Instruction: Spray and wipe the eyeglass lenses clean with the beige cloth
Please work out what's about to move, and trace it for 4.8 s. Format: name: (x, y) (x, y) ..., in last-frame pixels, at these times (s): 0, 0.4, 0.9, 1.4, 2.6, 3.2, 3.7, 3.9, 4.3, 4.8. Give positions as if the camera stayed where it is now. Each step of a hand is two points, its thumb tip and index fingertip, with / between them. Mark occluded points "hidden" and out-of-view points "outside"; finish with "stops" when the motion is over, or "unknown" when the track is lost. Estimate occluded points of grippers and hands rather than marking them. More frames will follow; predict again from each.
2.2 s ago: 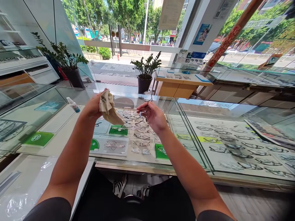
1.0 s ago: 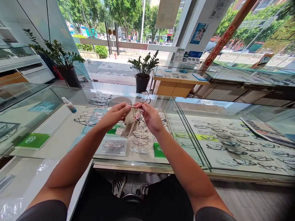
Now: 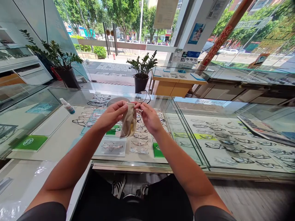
beige cleaning cloth: (129, 120) (130, 125) (133, 125) (135, 121) (133, 117) (131, 117) (132, 118) (129, 116) stops
thin black-framed eyeglasses: (140, 106) (141, 106) (142, 106) (140, 106) (139, 106) (138, 106) (138, 105) (138, 105) (132, 109) (132, 110)
left hand: (130, 106)/(127, 109) (137, 112)/(131, 114) (141, 114)/(133, 117) (141, 116)/(140, 117) (138, 113)/(138, 111) (138, 113)/(137, 112) (133, 106)/(138, 112) (126, 101)/(132, 109) (129, 104)/(130, 109) (133, 110)/(132, 108)
right hand: (140, 104)/(135, 109) (140, 104)/(134, 106) (139, 105)/(134, 105) (138, 105)/(132, 107) (139, 107)/(137, 107) (136, 108)/(134, 109) (139, 106)/(137, 108) (141, 105)/(139, 108) (133, 111)/(131, 114) (133, 113)/(131, 115)

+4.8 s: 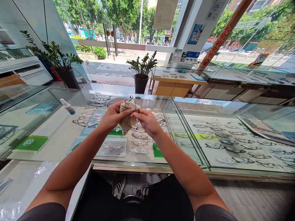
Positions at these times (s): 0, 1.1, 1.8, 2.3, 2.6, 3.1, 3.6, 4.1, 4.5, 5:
beige cleaning cloth: (127, 117) (127, 116) (126, 118) (129, 115) (130, 116) (126, 120) (129, 115) (126, 118) (115, 115) (118, 116)
thin black-framed eyeglasses: (132, 110) (131, 111) (131, 112) (132, 111) (133, 111) (130, 113) (132, 110) (131, 112) (141, 103) (140, 105)
left hand: (133, 110)/(132, 109) (127, 103)/(129, 107) (131, 106)/(129, 105) (132, 109)/(132, 105) (134, 110)/(134, 109) (130, 104)/(128, 112) (134, 111)/(133, 105) (124, 100)/(127, 108) (118, 96)/(115, 100) (124, 101)/(121, 104)
right hand: (133, 113)/(132, 116) (132, 113)/(132, 118) (130, 116)/(129, 119) (134, 113)/(133, 115) (133, 113)/(132, 115) (130, 117)/(129, 120) (133, 113)/(133, 116) (133, 114)/(132, 118) (144, 104)/(144, 109) (143, 105)/(143, 111)

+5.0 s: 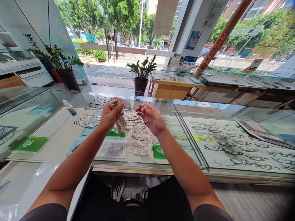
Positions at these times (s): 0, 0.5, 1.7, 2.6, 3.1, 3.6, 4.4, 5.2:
beige cleaning cloth: (119, 117) (117, 113) (121, 115) (112, 107) (109, 96) (94, 91) (101, 88) (107, 84)
thin black-framed eyeglasses: (141, 107) (136, 110) (132, 112) (132, 101) (135, 87) (141, 61) (142, 66) (140, 69)
left hand: (125, 102)/(122, 106) (128, 108)/(125, 104) (135, 118)/(132, 104) (127, 105)/(116, 96) (130, 93)/(118, 84) (125, 78)/(112, 56) (130, 82)/(119, 57) (133, 79)/(121, 60)
right hand: (143, 107)/(143, 112) (141, 110)/(141, 115) (141, 114)/(141, 119) (137, 111)/(143, 98) (146, 94)/(150, 81) (161, 76)/(166, 52) (158, 78)/(162, 58) (154, 80)/(158, 63)

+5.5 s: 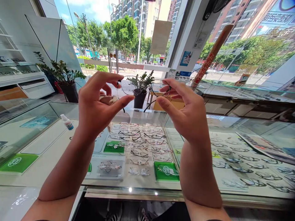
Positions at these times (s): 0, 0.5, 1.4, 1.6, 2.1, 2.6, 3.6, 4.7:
right hand: (157, 98)/(160, 82) (157, 98)/(159, 81) (155, 99)/(158, 83) (154, 100)/(157, 83) (154, 100)/(156, 84) (156, 98)/(160, 82) (156, 98)/(159, 83) (154, 98)/(156, 86)

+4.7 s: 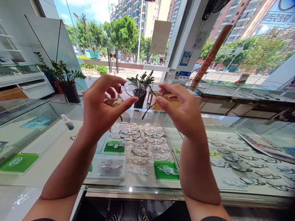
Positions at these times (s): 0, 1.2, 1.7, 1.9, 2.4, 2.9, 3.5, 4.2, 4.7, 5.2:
thin black-framed eyeglasses: (143, 90) (145, 88) (145, 84) (145, 83) (144, 82) (142, 82) (142, 83) (142, 85) stops
left hand: (138, 99)/(127, 85) (136, 102)/(127, 83) (136, 95)/(125, 76) (137, 94)/(123, 75) (135, 94)/(120, 73) (135, 94)/(119, 75) (133, 94)/(115, 74) (132, 95)/(114, 73) (137, 99)/(115, 76) (136, 98)/(112, 74)
right hand: (155, 99)/(156, 86) (159, 97)/(160, 83) (157, 95)/(163, 74) (155, 96)/(162, 74) (153, 95)/(161, 73) (162, 91)/(164, 75) (174, 87)/(167, 80) (175, 86)/(169, 83) (172, 85)/(165, 82) (170, 86)/(164, 83)

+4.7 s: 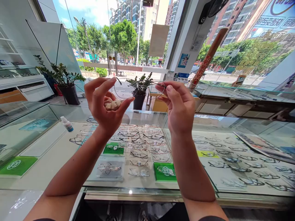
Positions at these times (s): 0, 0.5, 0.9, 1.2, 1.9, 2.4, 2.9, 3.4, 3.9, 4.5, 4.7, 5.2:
beige cleaning cloth: (112, 106) (112, 104) (112, 104) (113, 103) (114, 103) (116, 106) (120, 111) (123, 116) (121, 124) (119, 127) (114, 126) (102, 142)
thin black-framed eyeglasses: (139, 89) (139, 88) (139, 86) (140, 86) (139, 86) (138, 87) (141, 99) (142, 103) (143, 92) (136, 95) (132, 95) (129, 132)
left hand: (135, 101)/(113, 79) (133, 99)/(110, 77) (132, 96)/(113, 77) (132, 97)/(112, 77) (133, 98)/(113, 77) (132, 99)/(111, 75) (138, 104)/(127, 78) (140, 105)/(130, 77) (139, 101)/(134, 104) (140, 101)/(135, 102) (131, 100)/(129, 102) (125, 131)/(123, 133)
right hand: (167, 87)/(161, 84) (166, 88)/(160, 85) (167, 87)/(160, 83) (167, 87)/(162, 84) (168, 87)/(161, 83) (164, 89)/(160, 86) (150, 98)/(147, 98) (145, 100)/(143, 103) (146, 96)/(143, 98) (139, 102)/(136, 103) (146, 99)/(145, 103) (163, 93)/(165, 102)

